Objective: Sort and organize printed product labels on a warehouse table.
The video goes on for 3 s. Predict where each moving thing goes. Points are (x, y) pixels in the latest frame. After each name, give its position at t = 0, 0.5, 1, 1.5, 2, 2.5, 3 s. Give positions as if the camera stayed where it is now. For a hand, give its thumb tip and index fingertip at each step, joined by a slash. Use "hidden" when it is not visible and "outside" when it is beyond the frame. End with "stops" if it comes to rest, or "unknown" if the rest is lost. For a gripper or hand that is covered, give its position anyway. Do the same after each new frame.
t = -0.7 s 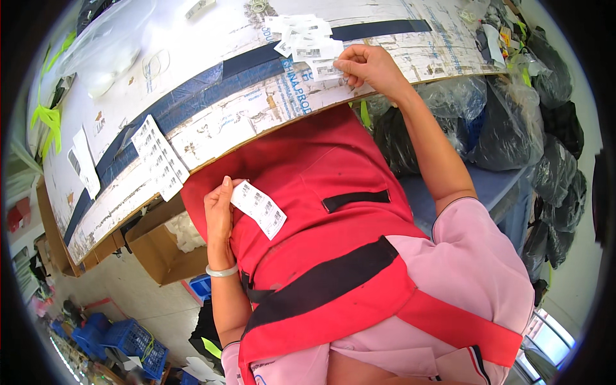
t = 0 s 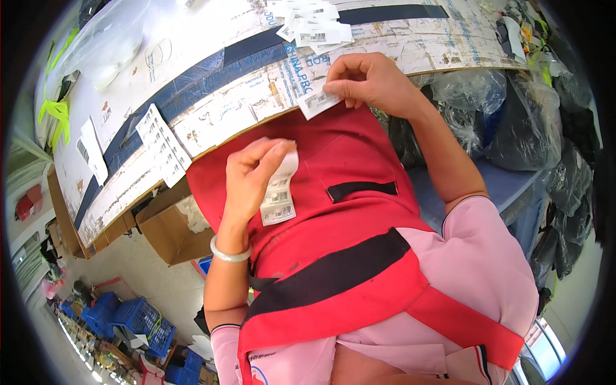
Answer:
long strip of barcode labels: (278, 191) (297, 182) (301, 183) stops
single white barcode label: (319, 100) (315, 125) (333, 65) stops
single white barcode label: (321, 36) (321, 36) (323, 36) (322, 34) (337, 29) (324, 126) (319, 115)
left hand: (284, 150)/(292, 151) (307, 140)/(311, 142) (313, 146)/(316, 147) (314, 146)/(317, 146) (314, 145)/(317, 146) (310, 138)/(318, 140) (312, 139)/(318, 138)
right hand: (329, 89)/(332, 90) (326, 119)/(313, 103) (339, 50)/(342, 44) (334, 39)/(337, 33) (340, 35)/(341, 38) (337, 120)/(337, 122) (331, 108)/(336, 113)

